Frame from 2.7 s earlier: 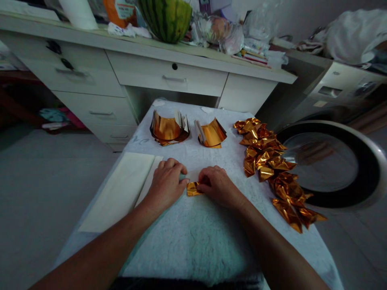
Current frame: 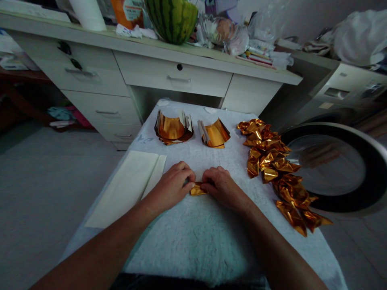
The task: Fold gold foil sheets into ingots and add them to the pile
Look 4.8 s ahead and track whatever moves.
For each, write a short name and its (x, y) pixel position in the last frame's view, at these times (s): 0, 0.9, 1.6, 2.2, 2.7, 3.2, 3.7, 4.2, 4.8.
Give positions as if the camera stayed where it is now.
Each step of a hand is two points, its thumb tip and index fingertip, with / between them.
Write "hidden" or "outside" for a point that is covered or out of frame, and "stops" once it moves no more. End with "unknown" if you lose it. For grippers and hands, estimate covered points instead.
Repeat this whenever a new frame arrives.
left hand: (192, 183)/(194, 185) (189, 177)/(190, 176) (190, 175)/(190, 168) (191, 176)/(192, 175) (188, 174)/(199, 175) (190, 178)/(196, 176) (188, 180)/(195, 179) (187, 192)/(197, 180) (187, 206)/(198, 189)
right hand: (203, 186)/(205, 188) (201, 186)/(204, 187) (203, 186)/(203, 184) (203, 186)/(203, 185) (205, 183)/(196, 186) (203, 183)/(194, 187) (208, 185)/(209, 184) stops

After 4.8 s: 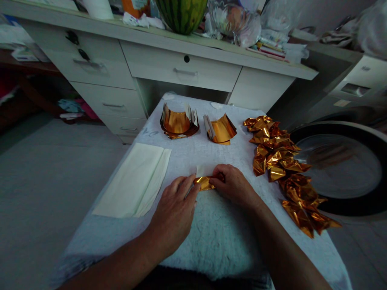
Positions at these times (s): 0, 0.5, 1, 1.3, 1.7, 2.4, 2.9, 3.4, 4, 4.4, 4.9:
right hand: (212, 180)/(214, 182) (212, 181)/(215, 182) (212, 181)/(215, 182) (212, 180)/(215, 182) (212, 180)/(215, 182) (212, 180)/(215, 182) (213, 179)/(206, 162) (215, 179)/(206, 168) (211, 177)/(208, 166) (211, 177)/(206, 170) (211, 177)/(209, 179)

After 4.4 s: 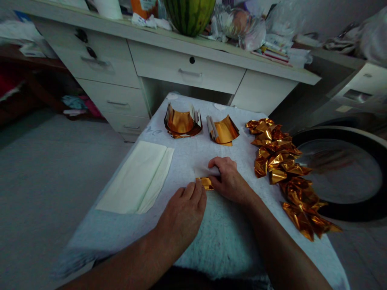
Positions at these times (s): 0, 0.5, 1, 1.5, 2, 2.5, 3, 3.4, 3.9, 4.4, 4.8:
gold foil sheet with white backing: (206, 180) (207, 180) (209, 182) (209, 180) stops
left hand: (194, 202)/(203, 188) (196, 202)/(203, 188) (198, 204)/(204, 189) (197, 205)/(204, 188) (196, 202)/(204, 189) (194, 201)/(205, 188) (193, 197)/(204, 188) (193, 199)/(204, 186) (187, 201)/(199, 192) (197, 203)/(202, 186) (198, 211)/(200, 187)
right hand: (213, 177)/(208, 169) (213, 176)/(211, 179) (216, 179)/(213, 182) (215, 176)/(212, 168) (218, 172)/(220, 159) (226, 180)/(231, 189) (226, 181)/(229, 179) (213, 194)/(203, 185) (200, 223)/(201, 188) (200, 226)/(201, 187) (214, 226)/(212, 188)

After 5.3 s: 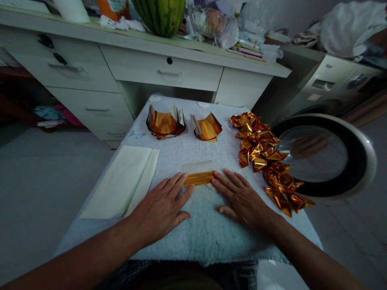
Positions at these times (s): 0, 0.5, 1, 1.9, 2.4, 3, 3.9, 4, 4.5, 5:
left hand: (188, 213)/(192, 187) (187, 213)/(193, 188) (185, 209)/(185, 190) (189, 206)/(189, 194) (197, 187)/(198, 179) (187, 174)/(196, 170) (197, 187)/(197, 187) (197, 185)/(197, 187) (196, 181)/(196, 186) (196, 180)/(195, 185)
right hand: (218, 210)/(212, 182) (204, 184)/(197, 186) (190, 182)/(195, 178) (223, 177)/(220, 161) (211, 180)/(207, 180) (209, 176)/(210, 176) (204, 186)/(205, 186) (205, 186)/(206, 186) (206, 181)/(206, 183) (206, 181)/(208, 183)

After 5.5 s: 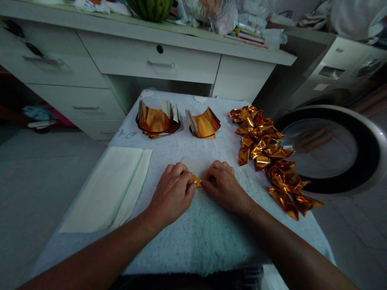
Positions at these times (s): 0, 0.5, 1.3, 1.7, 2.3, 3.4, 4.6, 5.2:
gold foil sheet with white backing: (197, 178) (197, 179) (197, 180) (198, 180) (190, 175) (196, 165) (197, 177) (194, 180)
left hand: (191, 183)/(191, 188) (190, 183)/(201, 180) (190, 184)/(200, 180) (189, 184)/(200, 180) (182, 169)/(181, 156) (188, 171)/(185, 157) (194, 195)/(202, 195) (193, 200)/(192, 204)
right hand: (204, 182)/(206, 184) (205, 181)/(206, 178) (207, 183)/(204, 167) (216, 185)/(203, 162) (202, 184)/(206, 165) (208, 166)/(211, 173) (204, 176)/(200, 177) (201, 184)/(195, 184)

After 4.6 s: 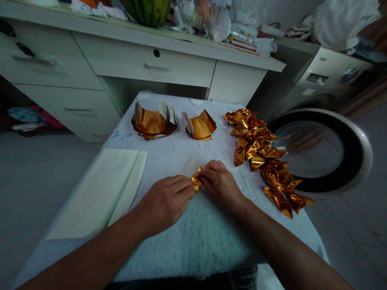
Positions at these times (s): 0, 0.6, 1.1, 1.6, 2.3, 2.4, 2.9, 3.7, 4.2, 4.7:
gold foil sheet with white backing: (193, 178) (190, 181) (191, 179) (189, 179) (188, 179) (188, 180) (187, 180) (186, 182) (187, 184) (188, 185)
left hand: (191, 196)/(198, 196) (190, 201)/(188, 205) (185, 200)/(192, 198) (184, 194)/(185, 198) (182, 194)/(181, 199) (181, 193)/(180, 198) (180, 191)/(178, 197) (180, 191)/(178, 197) (178, 190)/(188, 187) (181, 193)/(185, 189)
right hand: (201, 177)/(196, 178) (198, 185)/(192, 185) (196, 192)/(188, 193) (191, 193)/(187, 193) (191, 190)/(191, 194) (191, 190)/(191, 194) (190, 189)/(192, 193) (190, 188)/(192, 192) (191, 187)/(192, 188) (191, 187)/(190, 186)

